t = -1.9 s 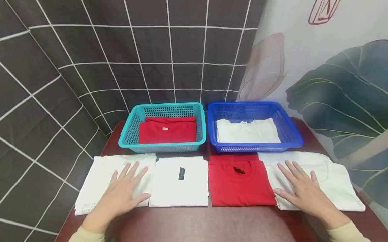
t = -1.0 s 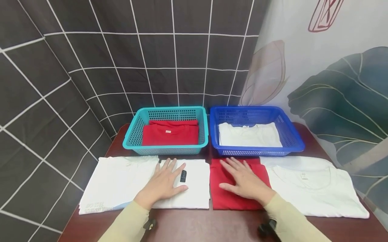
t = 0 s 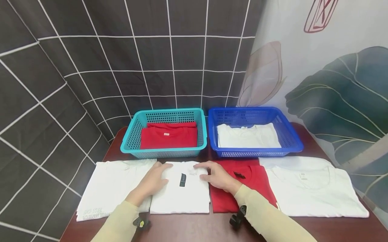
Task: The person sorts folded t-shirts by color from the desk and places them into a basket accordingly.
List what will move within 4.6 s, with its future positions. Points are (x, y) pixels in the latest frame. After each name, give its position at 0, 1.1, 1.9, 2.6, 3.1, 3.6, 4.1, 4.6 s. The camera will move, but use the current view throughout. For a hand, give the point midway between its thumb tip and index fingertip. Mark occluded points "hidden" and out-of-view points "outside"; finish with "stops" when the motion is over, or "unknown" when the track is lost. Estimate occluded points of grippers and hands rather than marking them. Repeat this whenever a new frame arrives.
white folded t-shirt with dark label: (181, 188) (180, 197) (200, 178) (235, 139) (246, 121) (245, 127) (242, 129) (241, 132)
left hand: (172, 173) (171, 187) (187, 171) (225, 132) (235, 114) (236, 119) (235, 123) (229, 122)
right hand: (199, 173) (195, 190) (217, 171) (252, 134) (262, 114) (259, 117) stops

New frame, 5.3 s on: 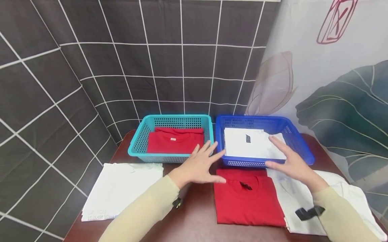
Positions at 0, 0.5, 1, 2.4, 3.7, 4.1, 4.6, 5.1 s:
red folded t-shirt with black label: (248, 197) (248, 197) (247, 197) (214, 195) stops
right hand: (271, 151) (259, 193) (253, 199) unknown

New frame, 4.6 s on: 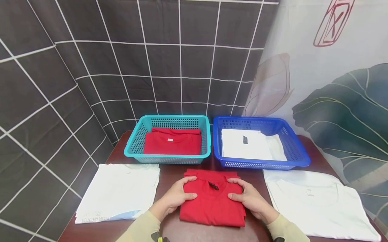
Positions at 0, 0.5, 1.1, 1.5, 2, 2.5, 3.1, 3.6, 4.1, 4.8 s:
red folded t-shirt with black label: (213, 198) (213, 197) (213, 189) (206, 169) (192, 146) (179, 131) (174, 132) (174, 136) (174, 137) (175, 142)
left hand: (199, 188) (200, 185) (197, 175) (190, 160) (177, 138) (167, 120) (164, 123) (163, 129) (163, 131) (159, 134)
right hand: (231, 188) (232, 187) (234, 178) (227, 159) (210, 137) (199, 123) (190, 125) (188, 130) stops

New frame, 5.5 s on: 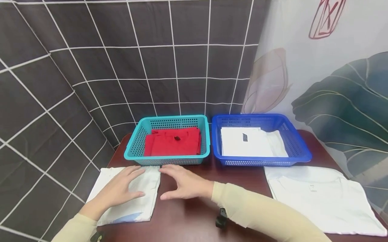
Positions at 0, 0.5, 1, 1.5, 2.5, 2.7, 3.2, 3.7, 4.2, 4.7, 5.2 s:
white folded t-shirt with light blue print: (123, 194) (123, 194) (123, 194) (125, 196) (150, 199) (157, 199) (179, 201) (198, 201) (207, 200) stops
left hand: (146, 182) (139, 196) (138, 196) (142, 197) (171, 199) (180, 200) (201, 202) unknown
right hand: (161, 184) (145, 198) (145, 203) (149, 204) (178, 209) (187, 209) (210, 211) (232, 211) (239, 210) (239, 183) (238, 181)

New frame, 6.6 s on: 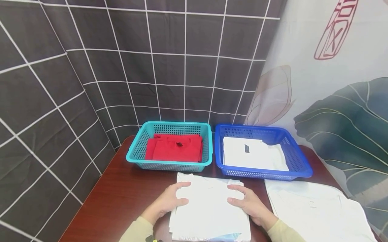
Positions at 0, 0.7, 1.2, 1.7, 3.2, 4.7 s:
white folded t-shirt with light blue print: (210, 207) (213, 204) (219, 191) (228, 183) (256, 138) (257, 146)
left hand: (192, 193) (194, 189) (199, 183) (208, 173) (233, 127) (240, 136)
right hand: (231, 194) (237, 193) (244, 185) (255, 177) (282, 127) (280, 137)

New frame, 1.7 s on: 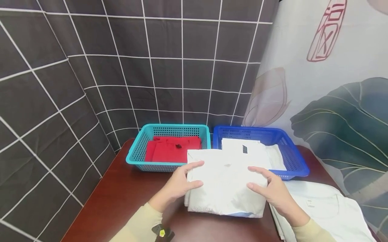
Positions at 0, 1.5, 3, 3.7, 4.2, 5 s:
white folded t-shirt with light blue print: (226, 183) (253, 138) (255, 146) (253, 147) (252, 148) (249, 152)
left hand: (206, 173) (230, 128) (238, 137) (237, 139) (230, 137) (237, 141)
right hand: (251, 177) (277, 127) (277, 137) (274, 138) (272, 138) (271, 145)

